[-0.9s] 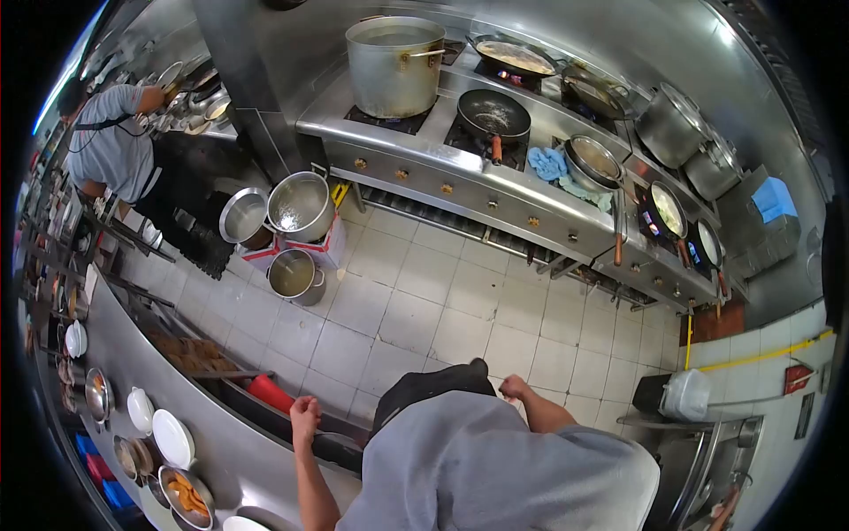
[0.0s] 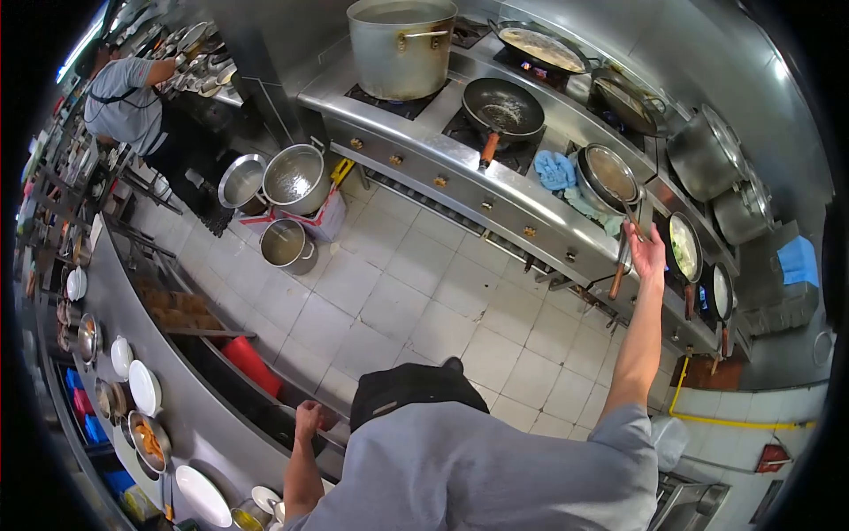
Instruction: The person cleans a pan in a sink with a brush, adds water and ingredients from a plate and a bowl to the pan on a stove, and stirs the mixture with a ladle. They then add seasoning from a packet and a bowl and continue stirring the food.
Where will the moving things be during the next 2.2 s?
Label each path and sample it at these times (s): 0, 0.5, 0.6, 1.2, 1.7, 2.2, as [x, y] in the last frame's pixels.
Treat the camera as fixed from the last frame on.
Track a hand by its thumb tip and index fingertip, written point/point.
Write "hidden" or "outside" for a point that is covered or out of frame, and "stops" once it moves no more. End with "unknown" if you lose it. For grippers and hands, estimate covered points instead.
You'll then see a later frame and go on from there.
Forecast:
long-handled metal mesh strainer: [612, 174] [634, 100] [627, 73] [575, 40] [571, 36] [556, 44]
left hand: [319, 406]/[321, 406] [326, 387]/[330, 388] [316, 359]/[319, 362] [379, 351]/[380, 354] [384, 320]/[388, 322] [382, 342]/[386, 344]
right hand: [654, 224]/[630, 220] [646, 190]/[643, 189] [650, 160]/[646, 158] [625, 73]/[625, 71] [637, 66]/[635, 63] [626, 72]/[623, 70]

